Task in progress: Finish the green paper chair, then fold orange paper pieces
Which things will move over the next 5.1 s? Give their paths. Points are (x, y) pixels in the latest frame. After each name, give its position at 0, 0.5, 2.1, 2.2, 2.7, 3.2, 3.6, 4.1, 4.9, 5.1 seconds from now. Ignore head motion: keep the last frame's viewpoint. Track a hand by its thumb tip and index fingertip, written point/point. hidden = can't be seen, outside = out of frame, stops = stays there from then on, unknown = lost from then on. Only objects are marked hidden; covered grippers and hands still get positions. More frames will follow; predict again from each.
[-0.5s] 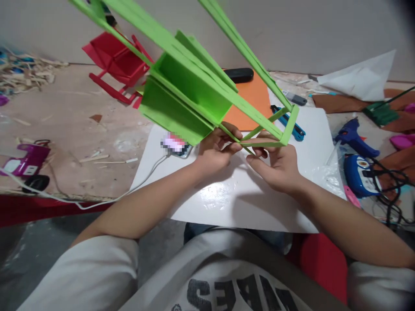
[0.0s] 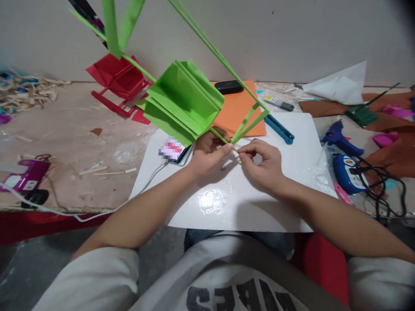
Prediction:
green paper chair model: (188, 97) (203, 97) (207, 100) (206, 100) (211, 103) (211, 105) (209, 102) (204, 101) (208, 101) (211, 103)
blue utility knife: (279, 128) (279, 128) (239, 135) (239, 142) (244, 145) (247, 148) (246, 151) (242, 155) (238, 158) (239, 158)
left hand: (235, 145)/(227, 140) (236, 144)/(228, 141) (217, 130)/(211, 132) (216, 129)/(209, 132) (223, 134)/(209, 140) (226, 138)/(213, 142) (227, 137)/(212, 142) (226, 132)/(212, 139) (219, 137)/(211, 145) (222, 140)/(216, 146)
right hand: (241, 154)/(238, 155) (277, 111)/(280, 126) (248, 148)/(246, 145) (246, 153)/(245, 148) (250, 153)/(249, 154) (249, 154)/(250, 157) (248, 155)/(250, 162) (244, 161)/(242, 166) (242, 167)/(240, 171) (241, 168)/(241, 172)

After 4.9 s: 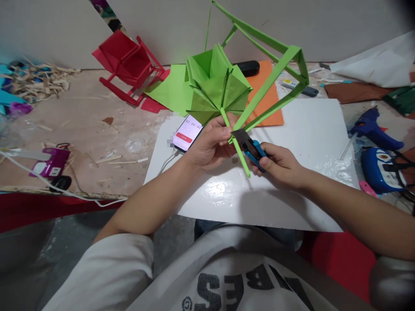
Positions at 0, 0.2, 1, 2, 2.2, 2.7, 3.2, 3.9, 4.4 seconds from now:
left hand: (238, 126)/(225, 135) (240, 129)/(230, 137) (240, 132)/(227, 138) (242, 132)/(222, 139) (243, 133)/(223, 139) (237, 129)/(222, 139) (234, 129)/(221, 142) (224, 125)/(215, 135) (231, 130)/(215, 137)
right hand: (258, 160)/(255, 164) (258, 161)/(255, 165) (258, 159)/(256, 164) (260, 162)/(257, 169) (260, 163)/(258, 168) (262, 160)/(252, 163) (261, 164)/(258, 166) (264, 170)/(258, 167) (264, 170)/(259, 167)

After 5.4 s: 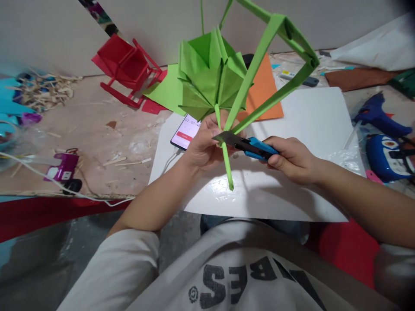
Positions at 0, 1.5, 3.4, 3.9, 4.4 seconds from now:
green paper chair model: (220, 73) (227, 73) (216, 74) (234, 90) (221, 117)
blue utility knife: (252, 147) (253, 152) (270, 151) stops
left hand: (224, 120)/(214, 131) (241, 132)/(224, 139) (243, 109)/(236, 116) (259, 131)/(245, 130) (260, 132)/(251, 137)
right hand: (263, 160)/(259, 159) (264, 168)/(258, 166) (239, 229)/(239, 227) unknown

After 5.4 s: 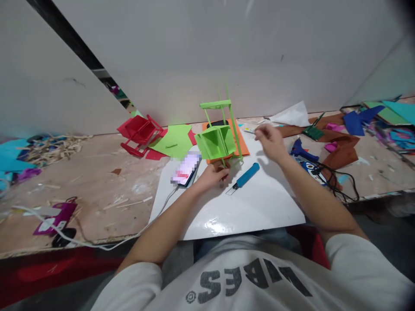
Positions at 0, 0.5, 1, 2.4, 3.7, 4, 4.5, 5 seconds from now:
green paper chair model: (217, 138) (210, 137) (218, 139) (214, 183) (213, 203) (203, 152) (193, 144) (201, 141)
blue utility knife: (245, 177) (243, 183) (270, 170) (286, 179) (292, 229) (277, 199) (240, 169) (243, 172)
left hand: (234, 171)/(229, 168) (231, 172)/(226, 171) (221, 170)/(218, 169) (186, 211)/(187, 202) (241, 209)/(239, 202) (239, 177)/(224, 174) (216, 148)/(210, 155) (229, 140)/(225, 149)
right hand: (252, 131)/(256, 134) (251, 185)/(244, 182) (271, 178)/(263, 168) (264, 183)/(267, 177) (255, 223)/(262, 218) (278, 209)/(265, 183) (241, 175)/(235, 170) (245, 174)/(239, 168)

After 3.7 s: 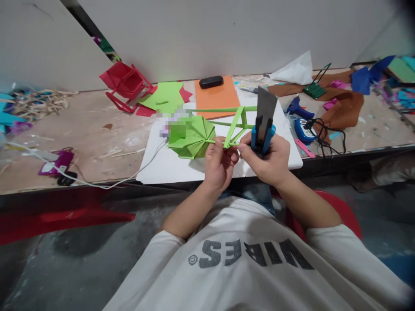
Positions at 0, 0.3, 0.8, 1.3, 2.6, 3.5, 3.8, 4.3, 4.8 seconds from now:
green paper chair model: (196, 134) (180, 68) (179, 84) (187, 82) (191, 82) (182, 74) (184, 76) stops
blue utility knife: (263, 131) (253, 109) (229, 114) (230, 112) (214, 103) (214, 110) (212, 110) stops
left hand: (222, 134)/(225, 142) (219, 97)/(209, 110) (204, 91)/(200, 103) (218, 82)/(214, 95) (205, 88)/(205, 108) (201, 90)/(197, 111) (204, 93)/(199, 112) (201, 88)/(197, 111) (202, 92)/(198, 112)
right hand: (233, 142)/(242, 146) (254, 123)/(250, 117) (230, 122)/(226, 122) (234, 120)/(229, 115) (219, 109)/(219, 119) (217, 118)/(224, 127) stops

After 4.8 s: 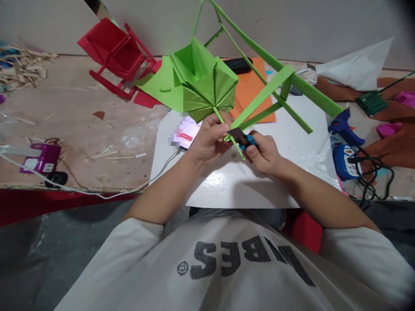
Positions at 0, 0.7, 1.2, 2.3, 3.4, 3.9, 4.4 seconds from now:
green paper chair model: (211, 79) (217, 80) (208, 80) (190, 74) (202, 85) (192, 81) (195, 88)
blue utility knife: (246, 141) (247, 144) (244, 143) (252, 137) (268, 147) (264, 159) (272, 142)
left hand: (233, 112)/(219, 128) (236, 124)/(222, 132) (232, 121)/(219, 131) (219, 108)/(209, 123) (251, 121)/(236, 123) (233, 105)/(220, 111) (247, 121)/(238, 121)
right hand: (245, 148)/(248, 152) (246, 151)/(247, 155) (246, 151)/(249, 154) (246, 149)/(252, 147) (245, 145)/(254, 152) (244, 149)/(249, 155) (249, 134)/(247, 134)

